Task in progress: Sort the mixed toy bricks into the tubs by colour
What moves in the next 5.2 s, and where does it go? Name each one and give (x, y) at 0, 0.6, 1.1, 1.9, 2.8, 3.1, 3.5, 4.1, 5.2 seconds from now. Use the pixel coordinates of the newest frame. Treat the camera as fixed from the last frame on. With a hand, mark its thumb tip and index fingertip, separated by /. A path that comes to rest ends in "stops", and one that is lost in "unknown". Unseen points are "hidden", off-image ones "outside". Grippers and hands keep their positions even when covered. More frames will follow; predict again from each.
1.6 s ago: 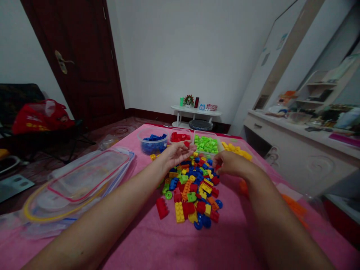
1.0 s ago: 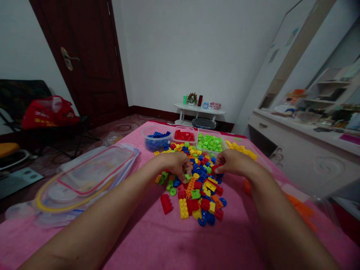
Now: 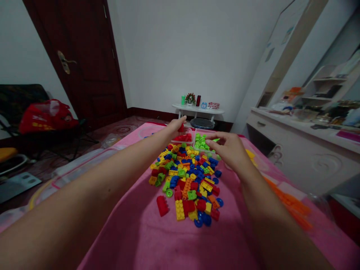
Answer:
pile of mixed toy bricks: (188, 182) (188, 182) (190, 184) (189, 189) stops
long orange brick: hidden hidden hidden hidden hidden (179, 161) (185, 167) (201, 153) (214, 159)
right hand: (207, 141)/(205, 140) (212, 163)/(207, 158) (205, 166)/(203, 165) (188, 164)/(187, 159) (188, 153)/(182, 149) (186, 156)/(181, 156) (192, 165)/(190, 168) (206, 148)/(201, 145) (219, 155)/(214, 152)

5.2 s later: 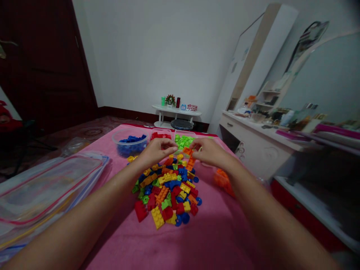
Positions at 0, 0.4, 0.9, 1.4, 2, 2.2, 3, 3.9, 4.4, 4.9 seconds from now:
long orange brick: (190, 158) (226, 164) (233, 166) hidden hidden hidden hidden hidden hidden hidden
handful of orange bricks: hidden hidden hidden hidden (168, 162) (167, 163) (164, 158) (179, 148) (179, 150) (173, 150)
left hand: (177, 150)/(177, 149) (177, 150)/(177, 152) (175, 149)/(174, 151) (165, 153)/(167, 154) (162, 157)/(163, 159) (162, 156)/(164, 156) (163, 155)/(166, 154) (166, 149)/(168, 147) (163, 163)/(166, 159) (170, 141)/(169, 139)
right hand: (195, 154)/(191, 151) (237, 163)/(229, 163) (238, 161)/(232, 160) (178, 155)/(174, 154) (172, 162)/(169, 162) (177, 159)/(170, 161) (169, 166)/(169, 166) (176, 139)/(176, 142) (174, 141)/(176, 143) (169, 141)/(169, 143)

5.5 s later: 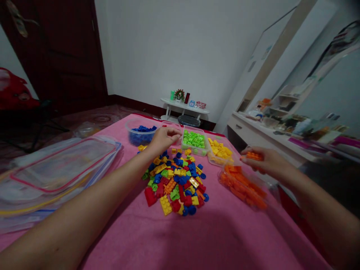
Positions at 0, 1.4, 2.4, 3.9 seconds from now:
handful of red bricks: hidden hidden (192, 151) (171, 119)
left hand: (180, 137)/(182, 136) (166, 160)/(169, 159) (172, 157)/(173, 158) (177, 111)/(178, 115)
right hand: (240, 159)/(239, 155) (184, 168)/(188, 166) (187, 155)/(185, 156) (202, 135)/(199, 134)

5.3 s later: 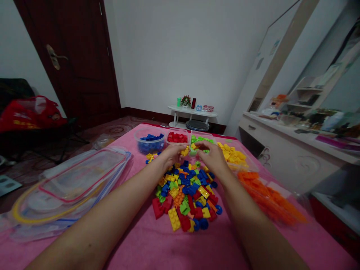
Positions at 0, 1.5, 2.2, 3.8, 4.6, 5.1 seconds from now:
handful of yellow bricks: (186, 151) (231, 140) hidden hidden hidden hidden
left hand: (188, 146)/(191, 145) (193, 145)/(196, 146) (193, 172)/(198, 173) (189, 167)/(188, 167) (194, 168)/(194, 168) (196, 146)/(192, 149)
right hand: (199, 151)/(194, 146) (242, 121)/(231, 127) (208, 170)/(205, 167) (214, 178)/(213, 171) (206, 143)/(210, 145) (207, 143)/(204, 145)

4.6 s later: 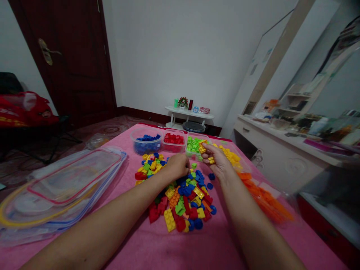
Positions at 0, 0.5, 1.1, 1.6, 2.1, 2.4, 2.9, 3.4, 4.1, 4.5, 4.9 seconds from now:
handful of yellow bricks: (206, 151) (206, 157) (199, 162) (193, 166) (225, 141) hidden hidden hidden hidden hidden hidden
small yellow brick: hidden (191, 149) (182, 144) hidden hidden hidden hidden hidden hidden hidden hidden
handful of green bricks: hidden hidden hidden hidden (192, 165) (192, 165) (192, 167) (195, 179) (181, 180) (181, 180) (193, 157)
left hand: (189, 169)/(189, 168) (192, 148)/(188, 150) (183, 142)/(183, 143) (199, 145)/(204, 149) (186, 135)/(192, 137) (193, 160)/(197, 159) (186, 179)/(189, 181) (178, 182)/(185, 179) (177, 180)/(176, 173) (178, 164)/(173, 165) (191, 142)/(187, 149)
right hand: (202, 145)/(206, 147) (203, 144)/(200, 146) (185, 153)/(187, 158) (196, 145)/(188, 155) (231, 136)/(223, 134) (220, 135)/(221, 135) (191, 169)/(190, 164) (199, 185)/(190, 180) (187, 183)/(184, 183) (186, 180)/(184, 183) (193, 152)/(193, 152)

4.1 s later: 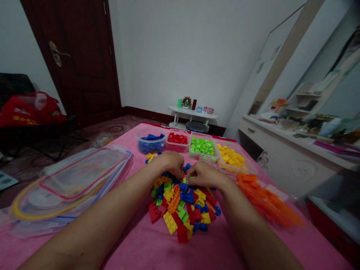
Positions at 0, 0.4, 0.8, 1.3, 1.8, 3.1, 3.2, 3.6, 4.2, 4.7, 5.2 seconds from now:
pile of mixed toy bricks: (181, 200) (181, 200) (181, 200) (181, 200) (181, 200) (173, 191) (173, 191) (171, 194) stops
handful of green bricks: (185, 180) (185, 180) (198, 157) (198, 154) (206, 137) hidden hidden hidden hidden hidden hidden
handful of blue pieces: hidden hidden hidden hidden hidden (215, 177) (215, 177) (208, 174) (198, 169) (189, 150) (179, 150)
left hand: (181, 179)/(180, 173) (182, 164)/(177, 164) (195, 142)/(191, 149) (203, 160)/(202, 145) (188, 146)/(189, 145) (203, 186)/(206, 174) (199, 181)/(203, 170) (186, 176)/(186, 168) (183, 166)/(192, 164) (184, 152)/(189, 150) (183, 141)/(184, 146)
right hand: (191, 183)/(188, 183) (190, 180)/(188, 183) (198, 152)/(197, 152) (198, 148)/(193, 155) (214, 122)/(208, 129) (205, 155)/(205, 157) (207, 158)/(207, 158) (215, 175)/(212, 173) (199, 171)/(199, 170) (192, 152)/(191, 150) (196, 167)/(193, 165)

